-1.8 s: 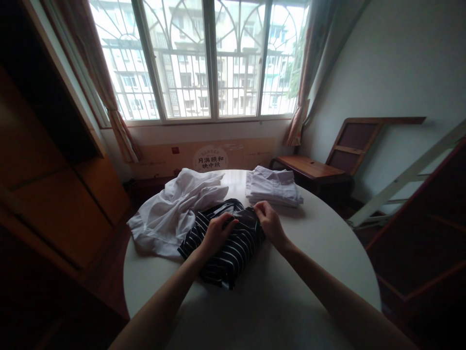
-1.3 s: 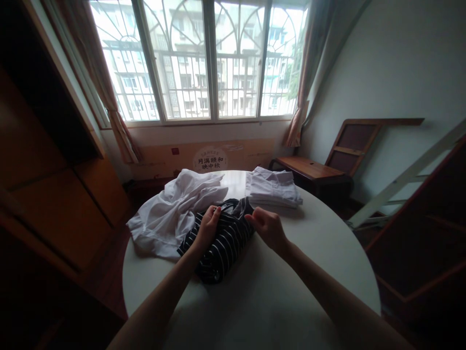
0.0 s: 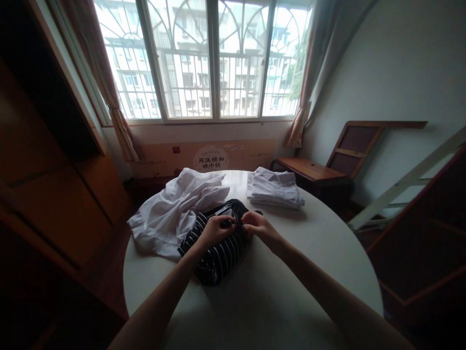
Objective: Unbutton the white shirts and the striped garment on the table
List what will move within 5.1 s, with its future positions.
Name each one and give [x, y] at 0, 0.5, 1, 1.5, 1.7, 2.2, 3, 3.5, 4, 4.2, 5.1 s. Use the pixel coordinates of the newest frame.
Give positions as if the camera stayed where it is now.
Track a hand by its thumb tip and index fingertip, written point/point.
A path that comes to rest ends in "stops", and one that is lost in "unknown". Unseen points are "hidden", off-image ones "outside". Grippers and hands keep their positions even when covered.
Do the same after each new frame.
black striped shirt: [221, 245] [222, 246] [222, 246] [222, 247] [222, 247] [221, 246] [241, 257] [241, 255] [239, 251] [240, 251] [238, 254]
left hand: [237, 226]/[238, 223] [236, 225]/[239, 223] [236, 224]/[238, 223] [243, 230]/[242, 224] [243, 229]/[241, 225] [240, 227]/[239, 225] [236, 227]/[239, 217] [239, 236]/[243, 233] [236, 229]/[235, 230] [237, 227]/[235, 227] [242, 233]/[240, 236]
right hand: [242, 227]/[243, 222] [241, 228]/[242, 224] [245, 225]/[244, 228] [242, 226]/[246, 228] [243, 226]/[246, 229] [249, 216]/[251, 218] [256, 208]/[258, 208] [255, 207]/[257, 207] [239, 233]/[239, 229] [242, 228]/[239, 231] [243, 229]/[246, 232]

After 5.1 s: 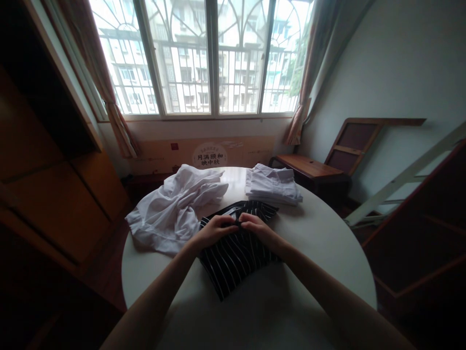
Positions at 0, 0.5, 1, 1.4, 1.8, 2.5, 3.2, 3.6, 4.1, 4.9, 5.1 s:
left hand: [240, 229]/[238, 232] [239, 227]/[238, 231] [237, 224]/[238, 225] [240, 225]/[240, 224] [240, 227]/[240, 226] [231, 215]/[232, 215] [245, 235]/[241, 232] [233, 219]/[230, 217] [232, 224]/[237, 219] [236, 220]/[236, 218] [236, 220]/[237, 217]
right hand: [241, 224]/[244, 227] [240, 222]/[244, 224] [240, 219]/[247, 224] [241, 220]/[247, 223] [243, 221]/[246, 222] [248, 212]/[255, 217] [248, 209]/[249, 207] [241, 223]/[239, 217] [243, 223]/[241, 224] [242, 218]/[241, 219] [241, 220]/[241, 221]

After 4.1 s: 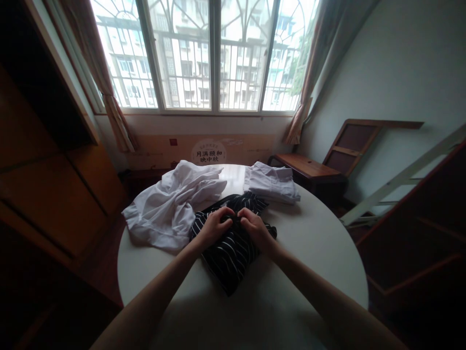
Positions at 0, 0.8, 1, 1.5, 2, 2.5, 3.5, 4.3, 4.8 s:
black striped shirt: [232, 245] [233, 245] [232, 245] [232, 245] [231, 244] [234, 237] [227, 231] stops
left hand: [230, 221]/[235, 216] [233, 217]/[234, 215] [234, 217]/[235, 214] [234, 220]/[238, 217] [233, 216]/[237, 213] [209, 209]/[218, 205] [230, 216]/[232, 216] [233, 219]/[233, 226] [236, 219]/[240, 220]
right hand: [241, 220]/[239, 221] [240, 215]/[239, 216] [239, 217]/[238, 218] [240, 216]/[242, 217] [246, 210]/[250, 214] [261, 198]/[263, 200] [237, 222]/[240, 219] [239, 219]/[238, 221] [245, 213]/[244, 214]

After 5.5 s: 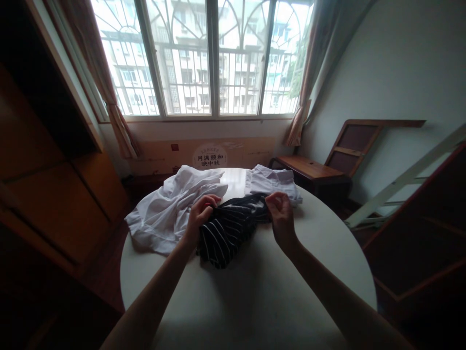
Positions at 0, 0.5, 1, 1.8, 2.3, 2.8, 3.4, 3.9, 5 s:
black striped shirt: [229, 230] [227, 239] [224, 231] [225, 233] [225, 235] [224, 234] [231, 222] [234, 231] [254, 232]
left hand: [213, 208]/[216, 207] [251, 242]/[247, 235] [237, 215]/[237, 219] [232, 222]/[235, 225] [240, 224]/[238, 225] [238, 225]/[238, 227] [195, 193]/[196, 193] [217, 217]/[213, 211] [220, 213]/[222, 215]
right hand: [265, 198]/[270, 199] [259, 205]/[253, 205] [242, 216]/[244, 211] [237, 222]/[238, 225] [238, 219]/[241, 219] [240, 220]/[243, 221] [287, 191]/[288, 192] [286, 188]/[274, 189] [270, 202]/[277, 208]

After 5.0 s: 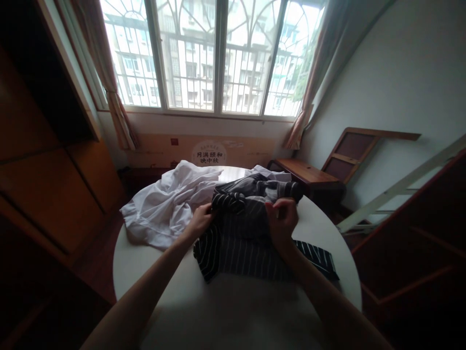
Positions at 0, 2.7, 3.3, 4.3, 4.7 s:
black striped shirt: [251, 231] [161, 136] [181, 185] stops
folded white shirt: [270, 174] [270, 174] [270, 174] [272, 182] [269, 185]
crumpled white shirt: [168, 202] [168, 202] [168, 202] [170, 225] [176, 218]
left hand: [219, 210]/[220, 212] [186, 128]/[194, 125] [211, 202]/[214, 190] [193, 212]/[195, 206] [202, 201]/[204, 201]
right hand: [269, 203]/[276, 209] [247, 221]/[245, 225] [256, 210]/[253, 209] [285, 196]/[284, 191] [260, 203]/[260, 201]

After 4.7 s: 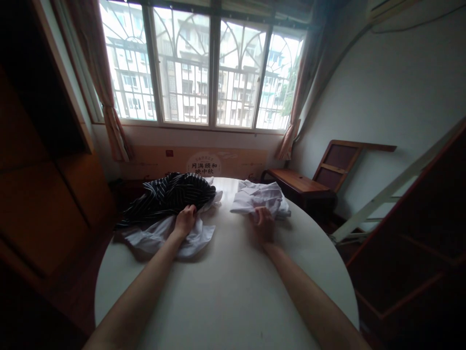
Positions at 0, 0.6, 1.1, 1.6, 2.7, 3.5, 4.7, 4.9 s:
folded white shirt: [258, 197] [229, 258] [228, 257] [232, 261] [231, 261] [231, 263] [232, 262] [231, 254]
left hand: [194, 214]/[197, 214] [195, 215]/[197, 214] [211, 214]/[214, 205] [232, 234]/[233, 240] [229, 227]/[225, 231] [234, 232]/[232, 234] [231, 232]/[230, 230] [221, 223]/[221, 223]
right hand: [253, 215]/[253, 213] [228, 237]/[236, 239] [246, 233]/[245, 233] [244, 228]/[243, 229] [232, 232]/[236, 240] [233, 230]/[235, 234] [237, 227]/[241, 230] [243, 220]/[248, 225]

